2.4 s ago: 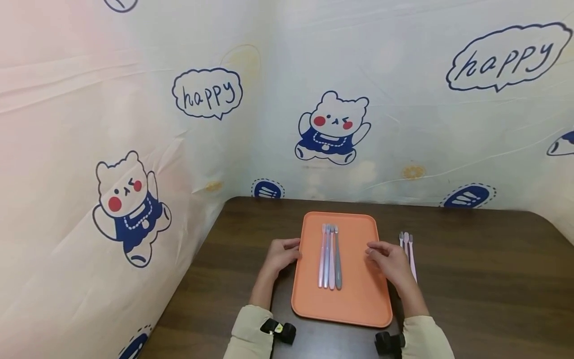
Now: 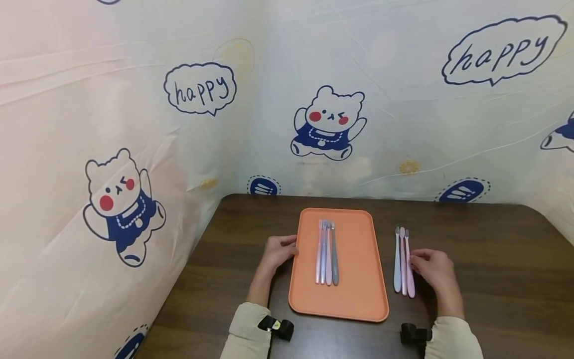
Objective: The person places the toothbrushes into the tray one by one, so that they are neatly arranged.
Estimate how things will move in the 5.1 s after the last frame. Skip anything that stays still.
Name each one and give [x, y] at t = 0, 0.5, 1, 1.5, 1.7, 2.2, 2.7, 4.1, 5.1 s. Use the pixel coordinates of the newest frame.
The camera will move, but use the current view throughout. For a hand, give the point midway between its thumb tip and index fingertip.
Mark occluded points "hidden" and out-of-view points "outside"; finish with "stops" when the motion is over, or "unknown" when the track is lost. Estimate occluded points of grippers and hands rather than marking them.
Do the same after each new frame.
lilac-pink toothbrush with wide handle: [409, 263] [409, 263] [409, 262] [411, 263] [412, 263] [411, 260] [409, 257] [389, 255] [379, 254]
right hand: [405, 256] [404, 268] [403, 267] [402, 268] [404, 266] [403, 262] [401, 260] [381, 256] [371, 256]

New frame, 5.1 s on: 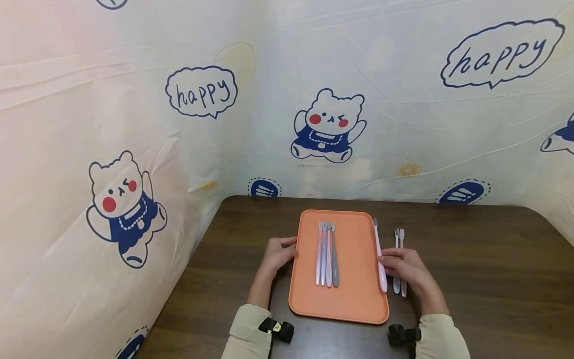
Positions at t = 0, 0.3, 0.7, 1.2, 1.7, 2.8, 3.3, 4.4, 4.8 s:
lilac-pink toothbrush with wide handle: [379, 255] [376, 255] [374, 254] [370, 254] [368, 253] [362, 253] [358, 253] [352, 253] [349, 253]
right hand: [371, 258] [369, 257] [366, 257] [363, 255] [361, 254] [354, 254] [351, 254] [344, 253] [341, 253]

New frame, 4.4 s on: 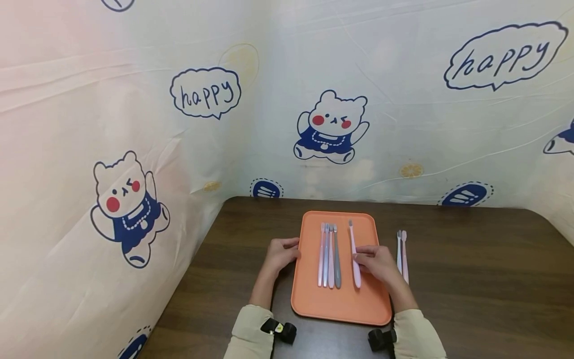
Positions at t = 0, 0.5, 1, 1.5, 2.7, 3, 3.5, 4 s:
lilac-pink toothbrush with wide handle: [354, 254] [351, 254] [350, 255] [348, 255] [344, 256] stops
right hand: [347, 254] [344, 255] [342, 255] stops

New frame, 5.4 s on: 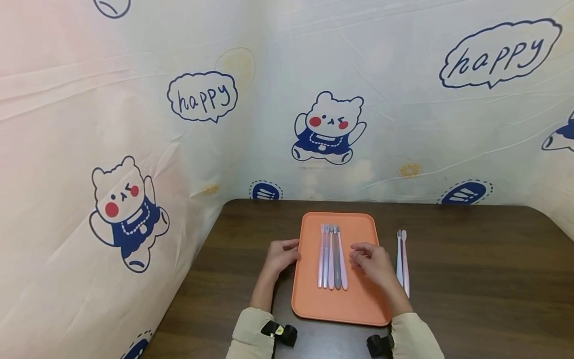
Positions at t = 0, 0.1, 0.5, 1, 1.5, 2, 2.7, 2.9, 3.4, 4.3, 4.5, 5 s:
right hand: [345, 252] [345, 251] [349, 251] [356, 249] [364, 248] [374, 246] [389, 248] [397, 250] [405, 254] [402, 266] [401, 265] [401, 270]

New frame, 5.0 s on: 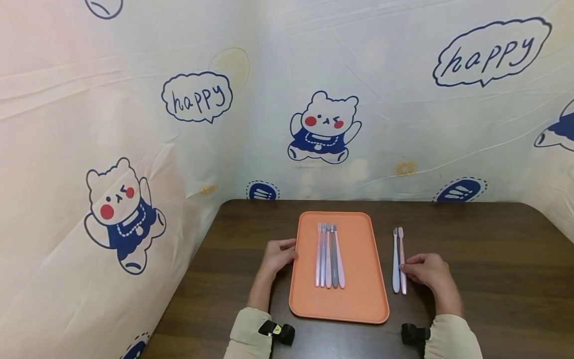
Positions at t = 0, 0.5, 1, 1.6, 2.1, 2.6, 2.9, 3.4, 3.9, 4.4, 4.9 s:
slim pink toothbrush: [403, 260] [404, 260] [405, 261] [406, 261] [407, 262] [408, 257] [406, 256] [404, 255] [401, 253] [397, 252] [394, 252]
right hand: [397, 268] [398, 267] [397, 267] [398, 266] [399, 267] [400, 263] [396, 262] [396, 261] [392, 261] [390, 259] [386, 260]

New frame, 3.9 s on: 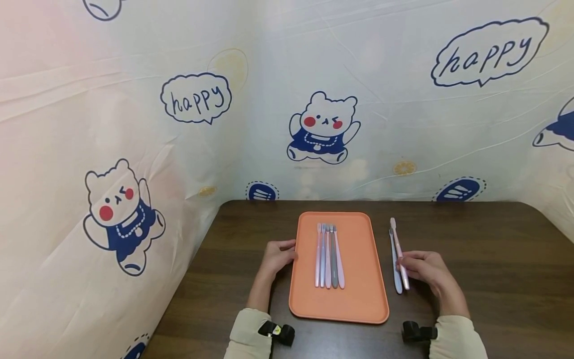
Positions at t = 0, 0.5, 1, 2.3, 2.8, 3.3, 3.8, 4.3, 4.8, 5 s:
slim pink toothbrush: [400, 253] [397, 252] [393, 252] [383, 251] [379, 250] [371, 249] [366, 249] [363, 249] [358, 250] [356, 250]
right hand: [391, 261] [389, 259] [386, 260] [375, 256] [371, 255] [364, 255] [359, 254] [356, 254] [350, 255] [349, 256]

